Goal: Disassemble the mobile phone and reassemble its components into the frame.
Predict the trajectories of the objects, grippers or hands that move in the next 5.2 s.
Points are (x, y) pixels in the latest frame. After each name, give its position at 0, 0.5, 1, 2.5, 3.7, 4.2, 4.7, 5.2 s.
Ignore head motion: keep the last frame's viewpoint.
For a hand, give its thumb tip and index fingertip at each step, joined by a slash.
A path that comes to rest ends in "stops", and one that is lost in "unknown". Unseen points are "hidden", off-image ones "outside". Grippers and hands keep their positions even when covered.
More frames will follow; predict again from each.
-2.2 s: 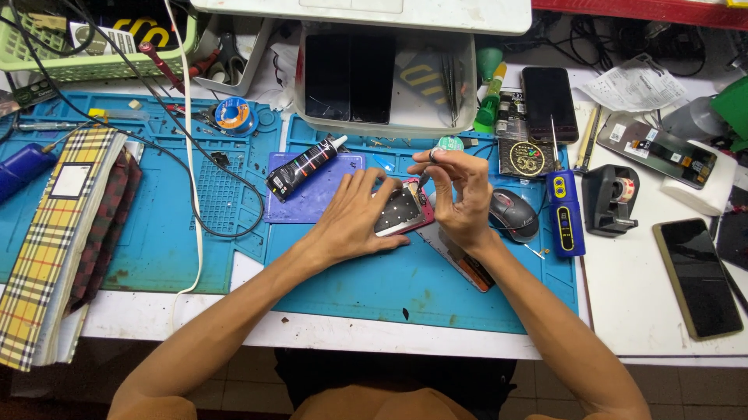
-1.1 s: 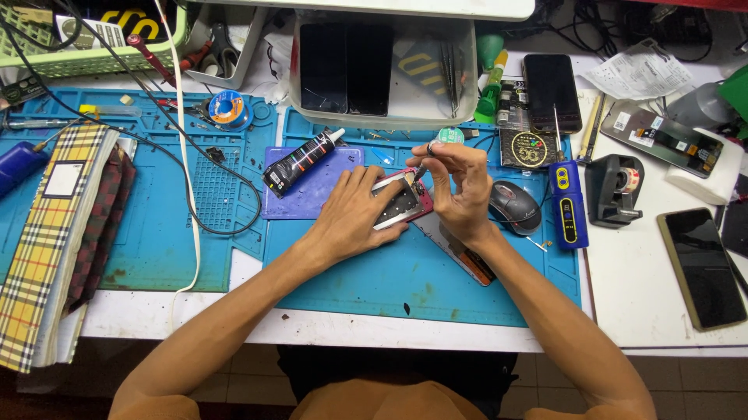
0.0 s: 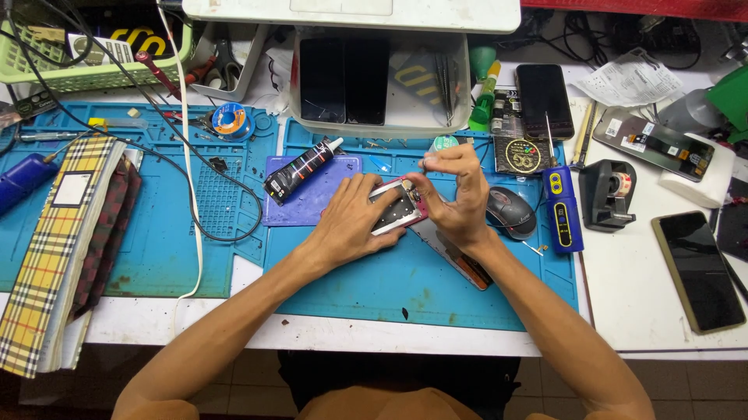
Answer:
opened red phone frame: (378, 211) (376, 212) (377, 210) (368, 206) (370, 200) stops
silver precision screwdriver: (421, 173) (417, 171) (418, 170) (424, 152) (432, 157) (428, 165) (434, 162) (435, 160)
left hand: (398, 232)/(398, 195) (398, 232)/(396, 196) (395, 230)/(395, 195) (387, 187)/(387, 177) (383, 174)/(381, 174) stops
right hand: (413, 173)/(430, 162) (422, 165)/(425, 151) (411, 171)/(424, 155) (431, 144)/(437, 132) (426, 158)/(435, 148) (435, 165)/(440, 159) (442, 159)/(446, 153) (446, 156)/(450, 150)

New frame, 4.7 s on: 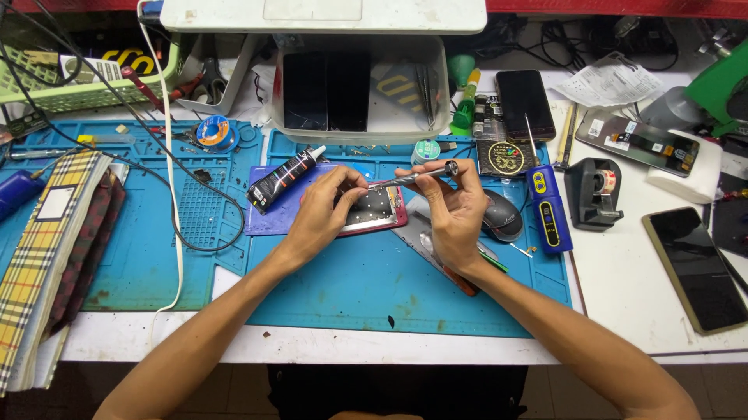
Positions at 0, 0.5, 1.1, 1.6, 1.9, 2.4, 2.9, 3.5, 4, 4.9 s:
silver precision screwdriver: (414, 177) (415, 175) (413, 177) (416, 175) (417, 176) (416, 176) (415, 176) (413, 176) (414, 179) (402, 192)
left hand: (366, 190)/(366, 190) (367, 191)/(367, 191) (367, 192)/(367, 190) (370, 195)/(366, 184) (368, 192)/(366, 190) (370, 193)/(368, 190) (369, 193)/(369, 193) (369, 196)/(369, 194) (373, 204)/(373, 189) (366, 203)/(377, 195)
right hand: (421, 174)/(425, 168) (425, 171)/(428, 165) (420, 174)/(424, 168) (427, 170)/(431, 163) (427, 170)/(432, 163) (426, 171)/(430, 165) (426, 172)/(430, 165) (414, 175)/(426, 162) (420, 175)/(456, 148) (401, 192)/(413, 173)

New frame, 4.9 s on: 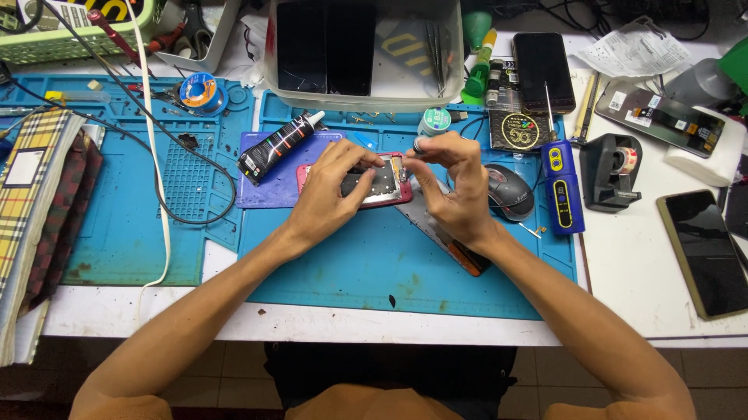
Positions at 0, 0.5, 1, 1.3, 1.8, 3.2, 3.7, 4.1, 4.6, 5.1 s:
silver precision screwdriver: (413, 161) (413, 158) (413, 165) (413, 166) (411, 169) (407, 155) (426, 145) (430, 140) (427, 135) (420, 135)
left hand: (372, 172)/(383, 164) (372, 172)/(382, 167) (381, 185)/(384, 169) (381, 186)/(384, 170) (380, 181)/(383, 168) (383, 182)/(386, 171) (388, 191)/(391, 179) (381, 173)/(381, 171) (393, 198)/(382, 159) (391, 205)/(381, 159)
right hand: (411, 161)/(426, 141) (417, 152)/(428, 130) (418, 157)/(427, 137) (410, 163)/(427, 142) (406, 165)/(418, 155) (407, 163)/(416, 135) (440, 129)/(461, 103) (446, 125)/(473, 102) (438, 127)/(458, 114) (430, 126)/(448, 113)

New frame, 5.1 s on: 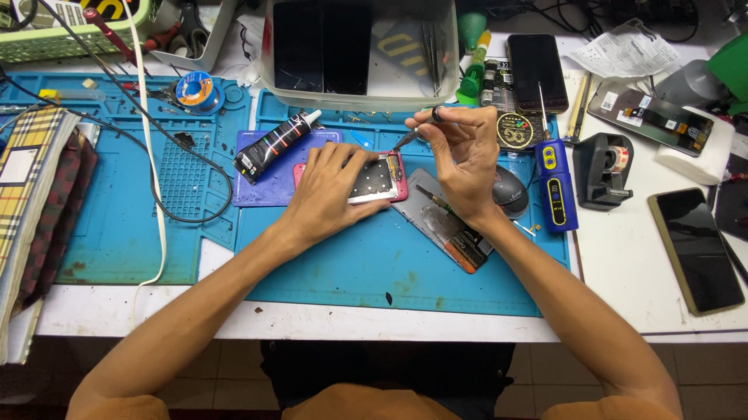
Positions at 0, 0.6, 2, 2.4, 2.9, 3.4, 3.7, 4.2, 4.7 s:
left hand: (386, 203)/(377, 158) (388, 205)/(375, 160) (384, 178)/(385, 171) (376, 170)/(381, 168) (373, 166)/(373, 165) (376, 165)/(372, 162) stops
right hand: (425, 125)/(442, 112) (416, 115)/(425, 99) (443, 114)/(464, 93) (444, 116)/(465, 99) (440, 120)/(461, 107) (442, 116)/(463, 109) (442, 117)/(464, 108) (445, 116)/(467, 106) (450, 116)/(470, 104)

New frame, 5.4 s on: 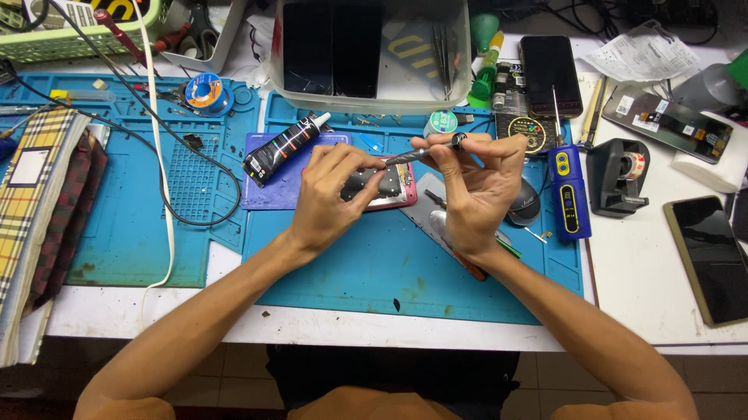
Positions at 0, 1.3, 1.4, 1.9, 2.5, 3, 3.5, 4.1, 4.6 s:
silver precision screwdriver: (421, 153) (424, 149) (420, 153) (419, 150) (429, 140) (424, 160) (421, 162) (426, 150) (428, 150)
left hand: (384, 170)/(384, 167) (387, 176)/(383, 171) (383, 174)/(382, 170) (364, 149)/(362, 152) (348, 139)/(350, 140) (389, 212)/(383, 172) (388, 211)/(385, 171) (399, 229)/(396, 183) (399, 231)/(396, 184)
right hand: (437, 146)/(468, 140) (444, 133)/(471, 128) (441, 138)/(468, 133) (435, 148)/(458, 148) (445, 128)/(469, 120) (429, 143)/(444, 129) (427, 146)/(441, 134) (436, 137)/(449, 126) (439, 129)/(454, 120)

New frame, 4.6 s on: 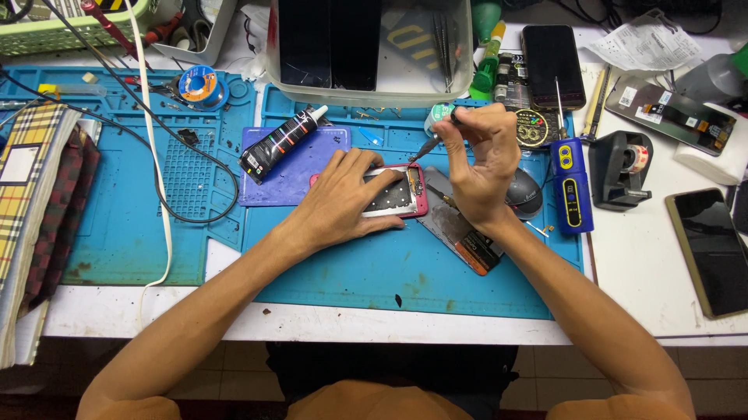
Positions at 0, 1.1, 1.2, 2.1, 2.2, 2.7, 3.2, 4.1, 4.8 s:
silver precision screwdriver: (432, 141) (425, 137) (426, 132) (421, 132) (425, 128) (428, 130) (427, 132) (420, 136) (421, 140)
left hand: (402, 224)/(398, 176) (336, 114)/(349, 104) (344, 118)/(355, 111) (380, 170)/(382, 160) (384, 173)/(385, 157) (381, 169)/(379, 161) (392, 188)/(391, 180) stops
right hand: (443, 121)/(459, 111) (425, 122)/(449, 106) (432, 114)/(444, 99) (429, 121)/(443, 96) (440, 115)/(461, 88) (441, 116)/(462, 93) (438, 118)/(452, 95) (425, 129)/(437, 108) (421, 129)/(443, 113)

